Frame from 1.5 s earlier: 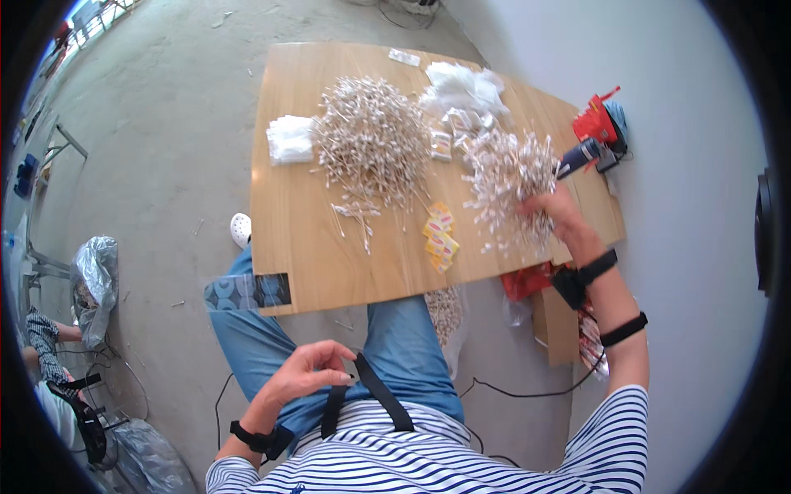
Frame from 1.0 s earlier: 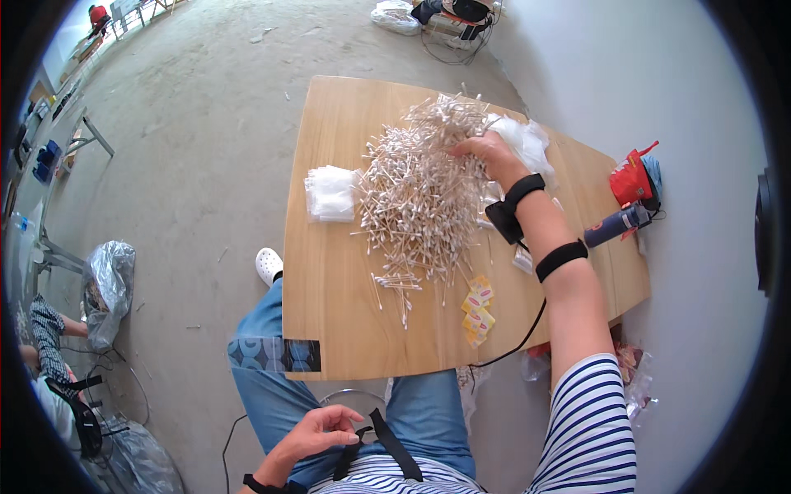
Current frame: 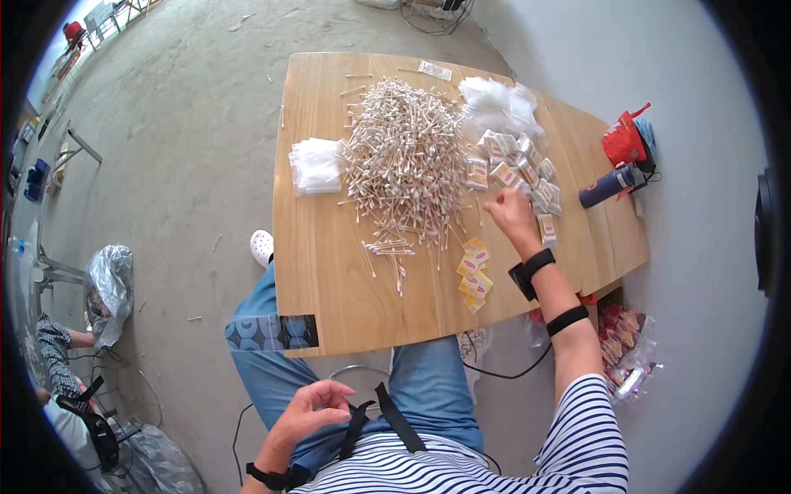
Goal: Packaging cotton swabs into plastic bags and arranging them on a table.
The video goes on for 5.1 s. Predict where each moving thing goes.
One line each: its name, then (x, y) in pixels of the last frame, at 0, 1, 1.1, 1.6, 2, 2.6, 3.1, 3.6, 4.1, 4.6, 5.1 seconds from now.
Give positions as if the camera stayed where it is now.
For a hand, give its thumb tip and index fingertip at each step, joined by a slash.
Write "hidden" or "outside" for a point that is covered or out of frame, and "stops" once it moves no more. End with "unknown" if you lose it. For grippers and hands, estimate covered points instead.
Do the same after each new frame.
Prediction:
pile of yellow label cards: (473, 274) (473, 274) (473, 274) (473, 274) (484, 268) (490, 267) (499, 274) (519, 274) (524, 263) (513, 267) (513, 267)
filled cotton swab packet: hidden (523, 217) (523, 217) (523, 217) (523, 217) (523, 217) (523, 217) (523, 217) (523, 217) (520, 200) (512, 210)
left hand: (348, 416)/(352, 396) (315, 142)/(295, 127) (318, 143)/(299, 127) (330, 151)/(326, 132) (388, 319)/(401, 292) (431, 273)/(447, 251) (455, 269)/(465, 245) (484, 281)/(492, 259) (456, 277)/(462, 263) (426, 290)/(435, 269) (421, 281)/(428, 256)
right hand: (486, 202)/(495, 199) (447, 195)/(447, 170) (444, 193)/(445, 169) (476, 239)/(477, 219) (463, 303)/(472, 273) (451, 313)/(464, 277) (449, 336)/(460, 296) (472, 325)/(489, 285) (490, 303)/(505, 272) (480, 216)/(495, 197) (487, 226)/(500, 206)

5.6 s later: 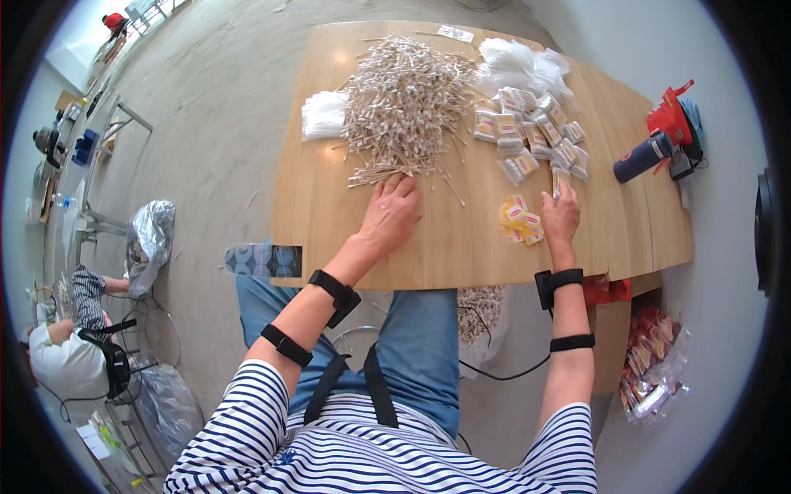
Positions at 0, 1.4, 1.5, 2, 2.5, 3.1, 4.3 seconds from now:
small row of cotton swabs: hidden (386, 205) (377, 208) (359, 244) (355, 244) (352, 244) (367, 252)
left hand: (414, 214)/(418, 192) (373, 263)/(358, 219) (368, 271)/(355, 226) (356, 299)/(351, 251) (363, 313)/(356, 266) unknown
right hand: (542, 194)/(560, 180) (415, 204)/(419, 199) (393, 211)/(398, 207) (374, 228)/(373, 222) (374, 246)/(375, 239) (371, 239)/(373, 234) (386, 224)/(389, 226)

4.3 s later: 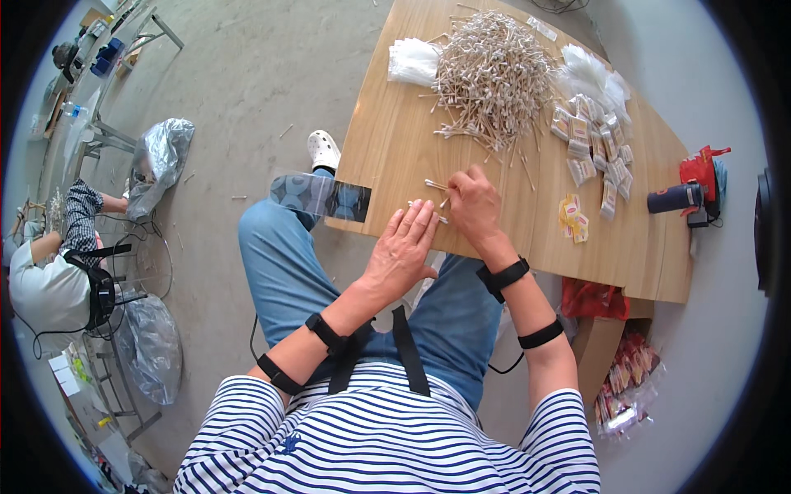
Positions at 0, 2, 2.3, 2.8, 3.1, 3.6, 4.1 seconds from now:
right hand: (452, 187)/(455, 190) (493, 179)/(490, 178) (476, 187)/(473, 187) (442, 214)/(443, 212) (443, 215)/(443, 214) (444, 212)/(444, 214) (522, 173)/(524, 174)

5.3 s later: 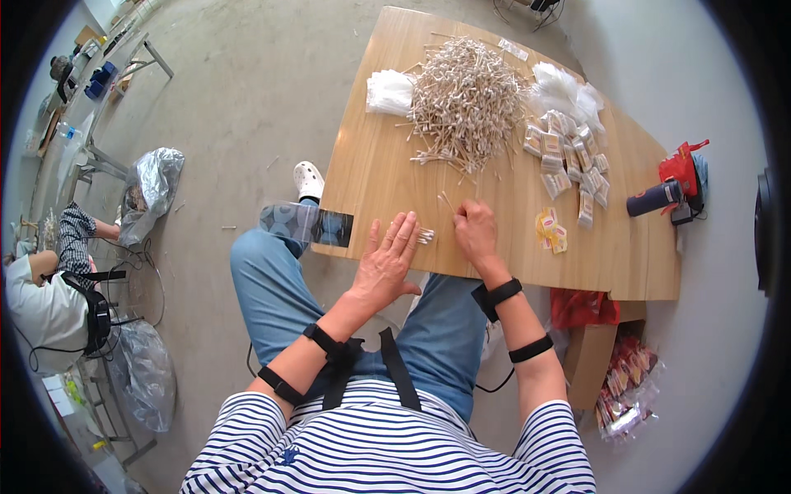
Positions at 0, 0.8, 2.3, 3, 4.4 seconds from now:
right hand: (457, 217)/(459, 216) (434, 220)/(431, 219) (428, 204)/(431, 204) (427, 224)/(424, 221) (441, 212)/(444, 210)

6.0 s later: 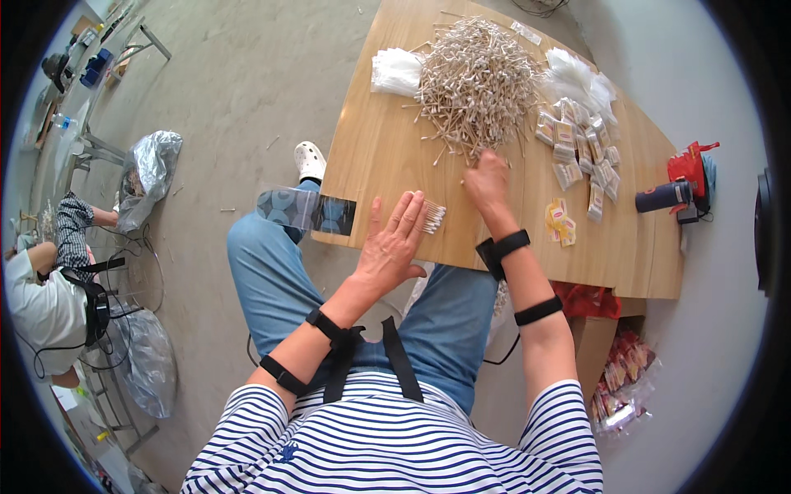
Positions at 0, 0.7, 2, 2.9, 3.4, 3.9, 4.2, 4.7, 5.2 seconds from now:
small row of cotton swabs: hidden (422, 215) (408, 207) stops
right hand: (477, 166)/(479, 160) (412, 267)/(432, 199) (406, 252)/(420, 196) (408, 243)/(420, 198) (406, 244)/(420, 197) (407, 240)/(420, 196) (408, 239)/(418, 198) (408, 246)/(419, 197) (407, 247)/(419, 196)

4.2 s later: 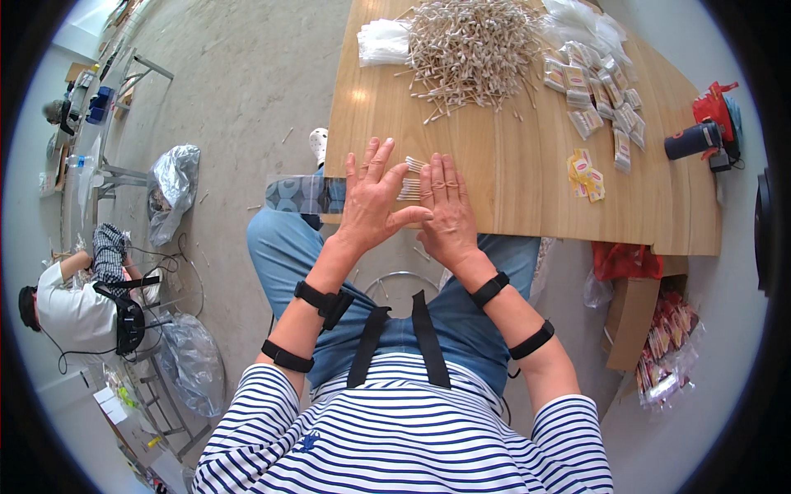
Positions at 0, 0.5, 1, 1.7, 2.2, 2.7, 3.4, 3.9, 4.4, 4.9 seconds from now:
single yellow label card: hidden hidden hidden hidden hidden hidden (580, 168) (583, 172) (421, 207) (422, 184)
right hand: (425, 211)/(428, 166) (427, 218)/(429, 165) (426, 220)/(428, 164) (424, 226)/(429, 167) (411, 231)/(418, 168) (417, 226)/(423, 169) (569, 172)/(586, 165) (581, 170)/(593, 170) (416, 209)/(419, 212) (427, 177)/(434, 182)

